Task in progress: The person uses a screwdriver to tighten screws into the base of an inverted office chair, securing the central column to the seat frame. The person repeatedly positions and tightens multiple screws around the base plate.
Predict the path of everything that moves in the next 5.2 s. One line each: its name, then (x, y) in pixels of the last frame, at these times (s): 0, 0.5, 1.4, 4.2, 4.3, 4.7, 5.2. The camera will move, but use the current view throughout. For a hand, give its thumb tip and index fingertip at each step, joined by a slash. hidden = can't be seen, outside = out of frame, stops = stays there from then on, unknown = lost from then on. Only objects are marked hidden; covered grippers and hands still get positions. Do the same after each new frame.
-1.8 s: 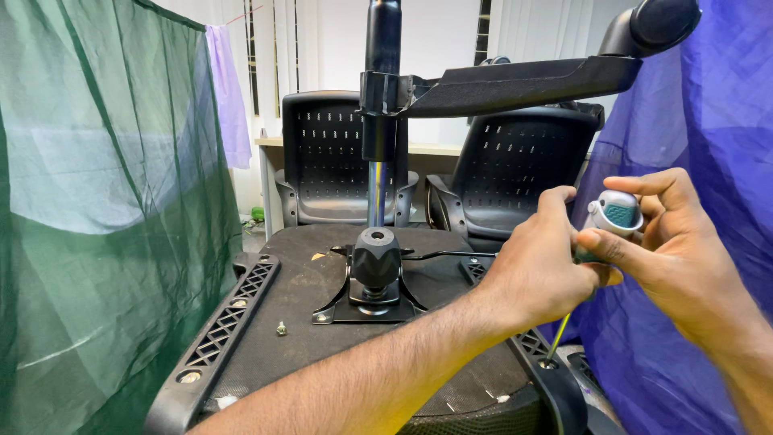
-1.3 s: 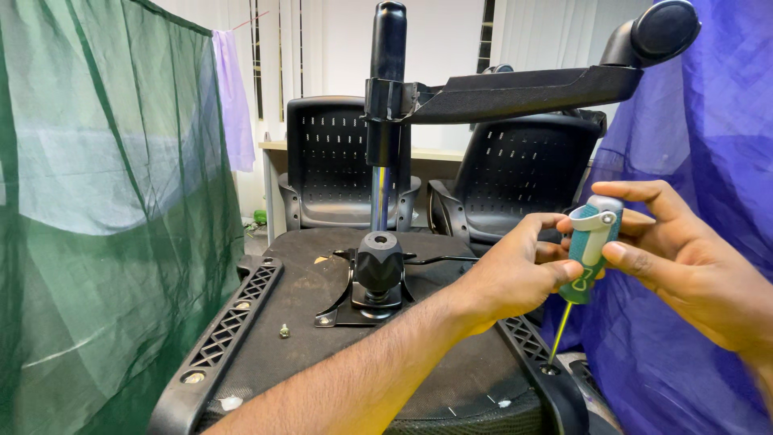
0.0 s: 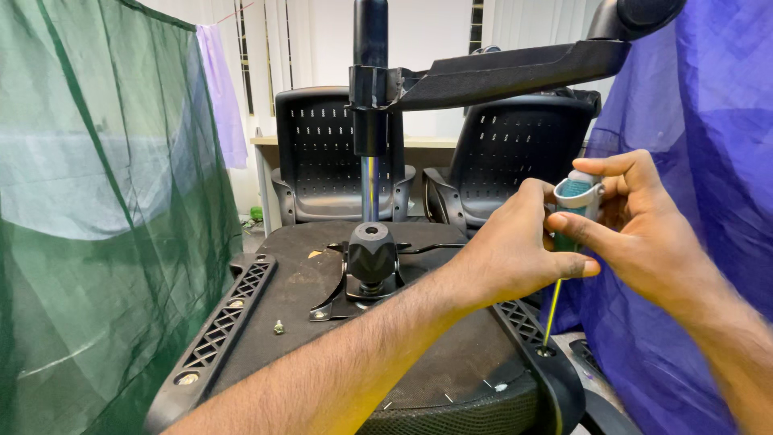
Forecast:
green and grey screwdriver: (569, 237) (561, 238) hidden (570, 248) (585, 255) (590, 211) (578, 226)
left hand: (595, 269)/(555, 201) (560, 247)/(534, 194) (587, 148)/(601, 36) unknown
right hand: (562, 223)/(579, 171) (584, 220)/(568, 167) (569, 223)/(570, 173) (575, 230)/(588, 176) (579, 234)/(605, 180) (578, 225)/(600, 162) (584, 212)/(595, 162)

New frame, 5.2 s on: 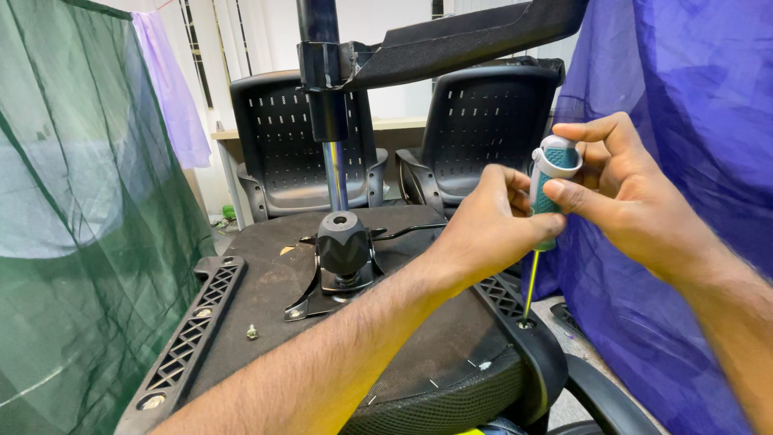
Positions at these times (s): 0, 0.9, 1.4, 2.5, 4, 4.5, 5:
left hand: (551, 224)/(523, 190) (547, 216)/(539, 194) (560, 236)/(522, 186) (550, 237)/(531, 200) (540, 228)/(528, 208) (568, 236)/(521, 184) (544, 229)/(536, 204)
right hand: (552, 188)/(558, 136) (562, 187)/(546, 137) (545, 189)/(544, 137) (565, 191)/(551, 142) (552, 199)/(548, 138) (535, 208)/(557, 141) (564, 191)/(547, 141)

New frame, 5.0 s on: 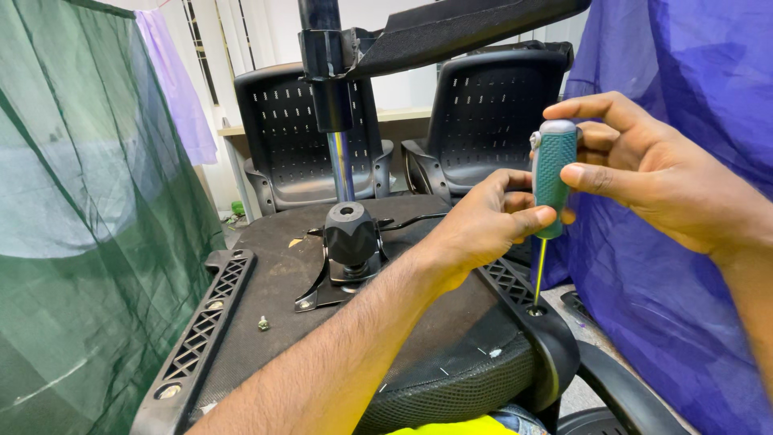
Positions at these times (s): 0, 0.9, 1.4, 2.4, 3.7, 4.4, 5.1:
green and grey screwdriver: (551, 196) (551, 193) (563, 192) (484, 161) (483, 165) (494, 144) (495, 164)
left hand: (552, 212)/(543, 187) (565, 200)/(537, 172) (569, 215)/(542, 187) (491, 183)/(481, 160) (494, 177)/(481, 168) (508, 179)/(479, 159) (494, 187)/(485, 183)
right hand: (571, 172)/(554, 120) (553, 172)/(559, 122) (558, 181)/(568, 115) (482, 152)/(479, 107) (484, 146)/(484, 109) (480, 157)/(497, 110) (494, 152)/(495, 110)

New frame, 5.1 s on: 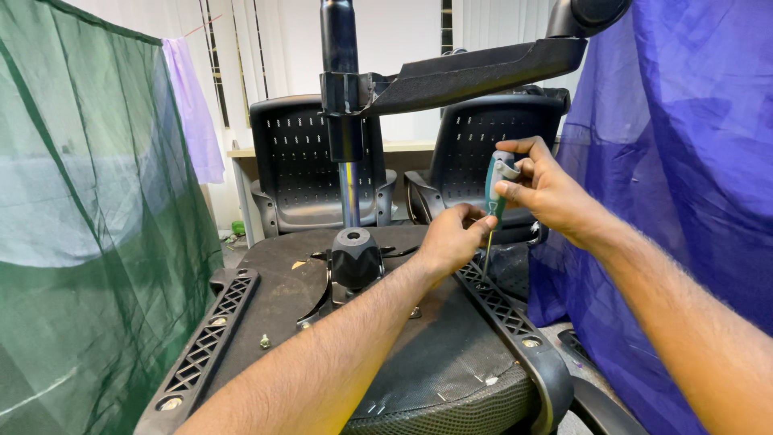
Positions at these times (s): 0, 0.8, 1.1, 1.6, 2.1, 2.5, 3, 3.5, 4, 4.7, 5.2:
green and grey screwdriver: (496, 197) (489, 204) (485, 200) (483, 201) (485, 203) (482, 214) (483, 209) (477, 202) (485, 209) (480, 203) (480, 215)
left hand: (494, 219)/(486, 214) (487, 217)/(486, 206) (481, 211)/(472, 194) (498, 169)/(478, 166) (482, 169)/(483, 174) (512, 174)/(457, 157) (506, 179)/(472, 159) (480, 174)/(483, 161) (509, 167)/(475, 157) (474, 169)/(480, 157) (504, 166)/(471, 151)
right hand: (496, 186)/(498, 148) (493, 188)/(486, 153) (481, 186)/(483, 148) (479, 188)/(487, 146) (489, 189)/(482, 149) (490, 192)/(478, 147) (481, 192)/(482, 148) (486, 195)/(469, 149) (488, 197)/(483, 148) (488, 192)/(473, 147) (476, 195)/(478, 150)

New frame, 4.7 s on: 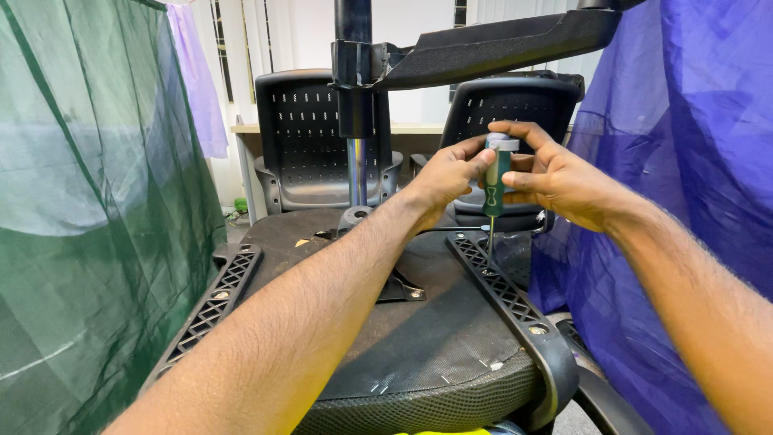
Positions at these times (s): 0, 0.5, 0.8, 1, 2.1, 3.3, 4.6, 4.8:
left hand: (490, 153)/(496, 141) (522, 151)/(488, 134) (513, 149)/(499, 136) (506, 149)/(504, 137) (515, 147)/(511, 140) (507, 147)/(508, 141) (514, 151)/(514, 144) (506, 151)/(509, 143)
right hand: (504, 176)/(492, 129) (490, 180)/(496, 133) (492, 177)/(495, 132) (501, 173)/(494, 133) (504, 170)/(498, 131) (511, 169)/(507, 128) stops

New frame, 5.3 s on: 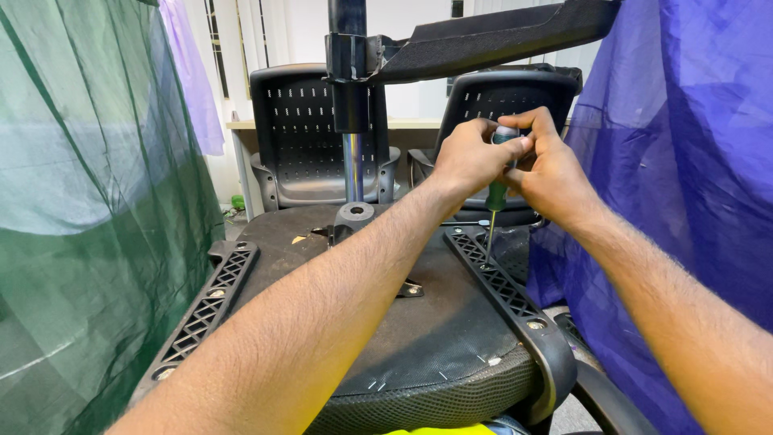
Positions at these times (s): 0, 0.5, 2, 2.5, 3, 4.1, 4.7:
green and grey screwdriver: (498, 188) (495, 181) (471, 160) (468, 162) (463, 164) stops
left hand: (526, 143)/(503, 135) (490, 138)/(495, 134) (465, 192)/(463, 194) (457, 146)/(456, 154) (478, 125)/(469, 117) (479, 127)/(461, 125) (474, 123)/(462, 122)
right hand: (497, 167)/(508, 129) (503, 168)/(498, 126) (467, 148)/(479, 113) (469, 151)/(469, 116) (451, 148)/(468, 116) (467, 150)/(469, 117) (456, 149)/(467, 115)

